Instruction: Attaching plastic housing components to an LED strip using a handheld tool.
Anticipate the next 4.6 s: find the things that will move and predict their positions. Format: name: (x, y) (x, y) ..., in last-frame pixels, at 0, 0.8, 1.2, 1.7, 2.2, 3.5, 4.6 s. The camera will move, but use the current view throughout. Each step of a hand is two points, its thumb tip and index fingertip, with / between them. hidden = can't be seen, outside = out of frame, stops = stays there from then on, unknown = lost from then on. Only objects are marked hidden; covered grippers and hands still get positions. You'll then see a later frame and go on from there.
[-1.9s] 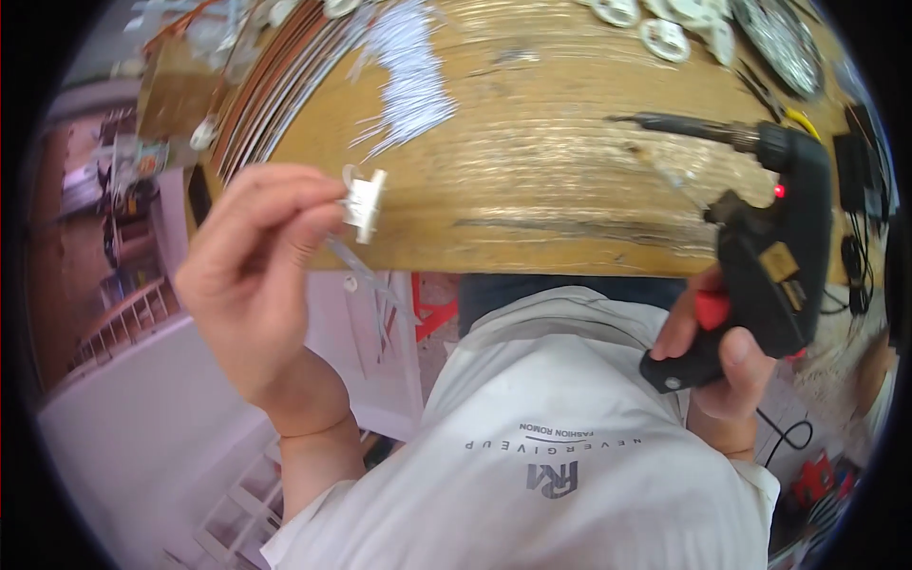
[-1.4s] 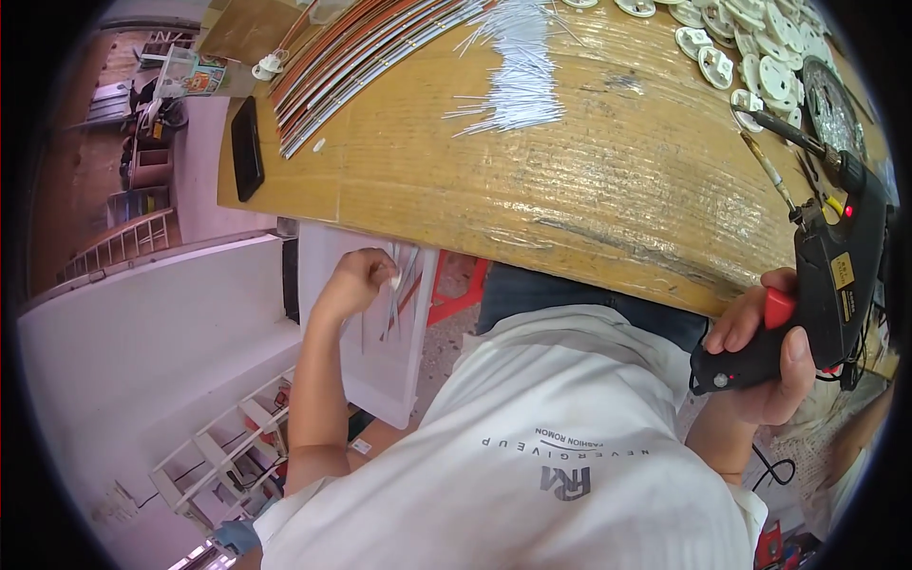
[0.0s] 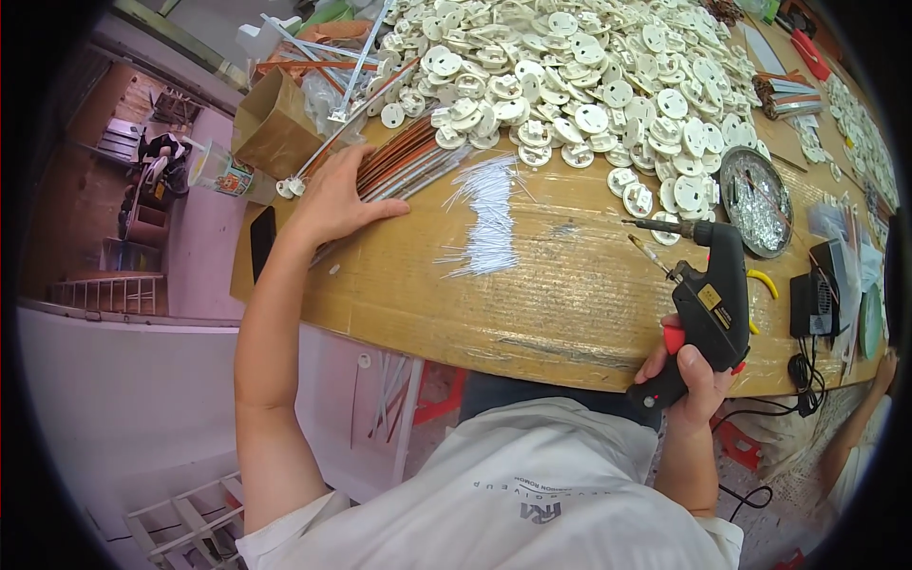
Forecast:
bundle of orange and white LED strips: (385, 168) (392, 159) (397, 161) (410, 128) (363, 195) (377, 157) (409, 193)
left hand: (403, 203)/(373, 149) (389, 188)/(381, 150) (392, 186)/(381, 151) (408, 153)/(397, 117) (360, 219)/(349, 184) (378, 184)/(368, 136) (432, 210)/(425, 171)
right hand: (687, 348)/(674, 312) (673, 349)/(667, 307) (666, 351)/(662, 307) (678, 352)/(675, 305) stops

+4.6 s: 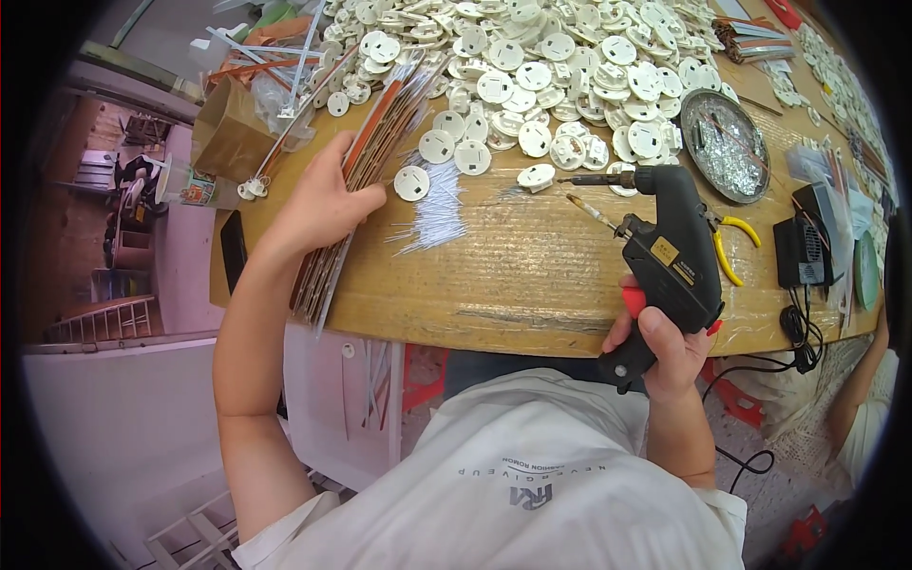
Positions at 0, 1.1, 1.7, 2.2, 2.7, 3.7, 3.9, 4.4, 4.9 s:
black soldering gun: (675, 249) (682, 255) (673, 251) (670, 249) (676, 250) (691, 253) stops
bundle of orange and white LED strips: (353, 178) (335, 163) (367, 196) (345, 191) (348, 189) (337, 182) stops
round white plastic housing: (472, 157) (472, 157) (472, 157) (472, 157) (472, 157) (472, 157) (472, 157) (520, 277) (516, 291)
left hand: (379, 191)/(371, 154) (353, 172)/(347, 128) (365, 217)/(366, 173) (355, 205)/(345, 153) (369, 198)/(351, 161) (498, 320)/(493, 290) (517, 312)/(504, 272) (532, 302)/(518, 270) (473, 270)/(460, 246)

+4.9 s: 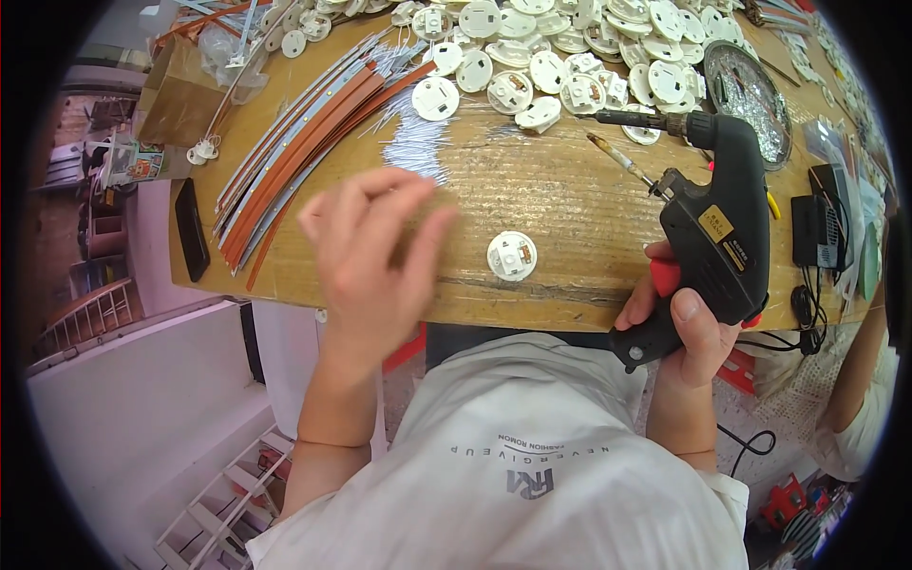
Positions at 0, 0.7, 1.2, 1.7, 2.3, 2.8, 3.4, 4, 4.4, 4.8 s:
black soldering gun: (722, 221) (717, 223) (630, 207) (635, 218) (614, 223) (627, 209) (627, 210) (632, 211) (633, 221) (712, 251)
short white wire: hidden (415, 183) hidden hidden hidden hidden hidden hidden hidden (500, 265)
left hand: (458, 227)/(442, 198) (407, 184)/(402, 179) (401, 221)/(387, 211) (402, 237)/(388, 240) (413, 247)/(399, 246) (469, 272)/(460, 257) (521, 264)/(516, 247) (530, 257)/(521, 241) (496, 262)/(498, 253) (483, 270)/(483, 267)
right hand: (679, 295)/(664, 232) (667, 300)/(655, 245) (606, 288)/(610, 223) (632, 310)/(618, 241) (603, 304)/(609, 234) (606, 293)/(611, 252) (598, 293)/(603, 262) (604, 291)/(611, 262) (608, 299)/(616, 245) (663, 332)/(649, 274)

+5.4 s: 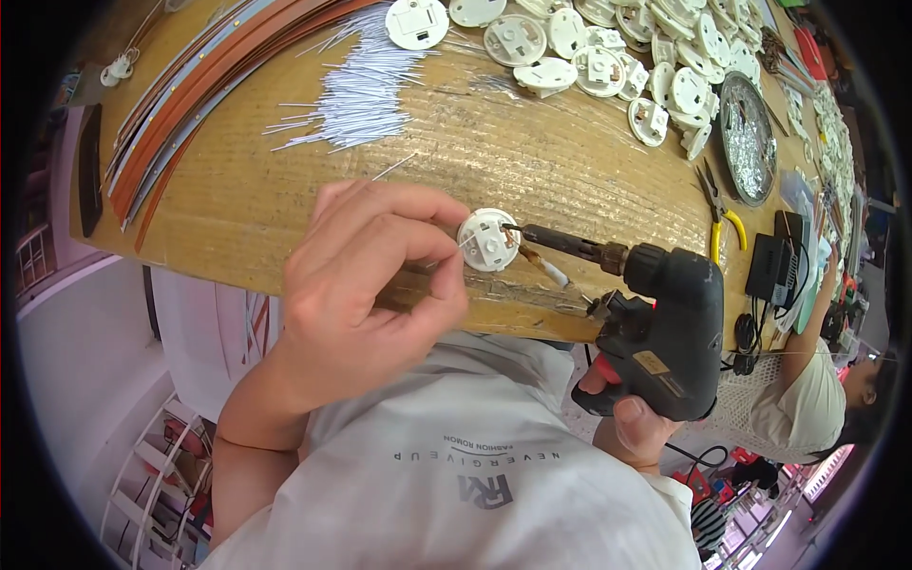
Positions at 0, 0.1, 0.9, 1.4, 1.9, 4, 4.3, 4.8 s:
black soldering gun: (667, 342) (666, 337) (690, 322) (687, 326) (678, 329) (696, 263) (693, 265) (659, 256)
round white plastic housing: (489, 239) (489, 239) (489, 239) (489, 239) (489, 239) (499, 280) (493, 275) (487, 263)
short white wire: (465, 242) (463, 241) (469, 220) (471, 223) (473, 221) (478, 280) (471, 277) (465, 251)
left hand: (435, 258)/(440, 252) (436, 255)/(441, 248) (437, 243)/(446, 235) (432, 242)/(447, 228) (437, 243)/(451, 228) (446, 285)/(464, 285) (444, 282)/(450, 281) (427, 268)/(442, 253)
right hand: (624, 396)/(618, 351) (623, 396)/(618, 349) (643, 404)/(667, 295) (643, 400)/(692, 276) (635, 407)/(658, 325) (640, 362)/(576, 291) (641, 363)/(573, 291) (604, 361)/(547, 279)

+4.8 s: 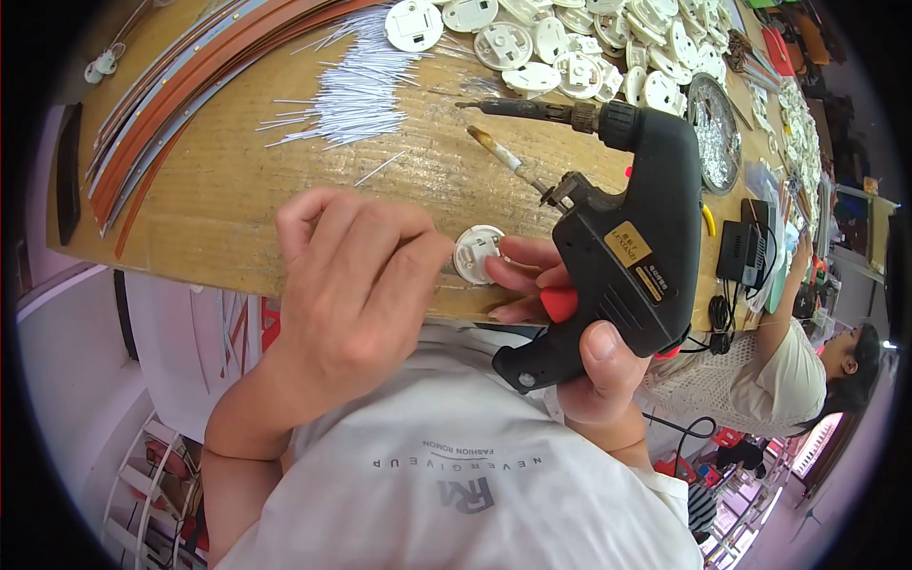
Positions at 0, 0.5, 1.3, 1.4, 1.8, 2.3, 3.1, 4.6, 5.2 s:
black soldering gun: (641, 239) (623, 245) (606, 238) (608, 232) (599, 222) (672, 251) (631, 239) (637, 241) (639, 241)
short white wire: (457, 244) (460, 230) hidden hidden hidden hidden (479, 244) stops
left hand: (420, 262)/(437, 246) (426, 244)/(437, 230) (427, 281)/(440, 275) (432, 283)/(442, 275) (411, 271)/(439, 255) (462, 262)/(489, 254) (449, 248)/(458, 239) (449, 238)/(454, 232) (449, 238)/(453, 237)
right hand: (601, 334)/(535, 268) (580, 337)/(533, 246) (572, 323)/(525, 238) (577, 319)/(527, 235) (567, 315)/(521, 235) (630, 329)/(561, 262) (592, 326)/(538, 259) (604, 331)/(540, 238) (603, 329)/(542, 248)

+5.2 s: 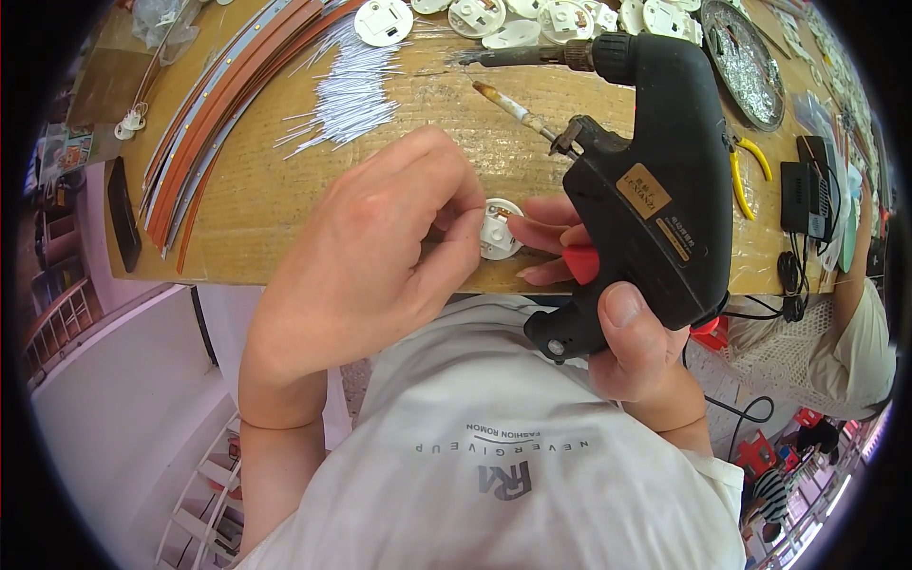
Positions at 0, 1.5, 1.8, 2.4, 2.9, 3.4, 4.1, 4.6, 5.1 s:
black soldering gun: (657, 185) (658, 184) (694, 188) (667, 274) (666, 277) (666, 278) (686, 266) (698, 264) (741, 262)
short white wire: (489, 209) (498, 216) (507, 225) (495, 228) (494, 230) (493, 231) (493, 230) (495, 228) hidden
left hand: (461, 213)/(461, 210) (468, 230)/(468, 225) (473, 231)/(480, 225) (473, 241)/(482, 228) (472, 243)/(480, 232) (470, 245)/(478, 233) (472, 238)/(480, 226) (472, 235)/(480, 226) (505, 274)/(500, 222)
right hand: (616, 291)/(561, 210) (618, 294)/(558, 200) (668, 295)/(587, 214) (661, 355)/(641, 274) (659, 354)/(642, 274) (659, 358)/(638, 274) (683, 344)/(646, 280) (688, 341)/(646, 317) (712, 343)/(657, 289)

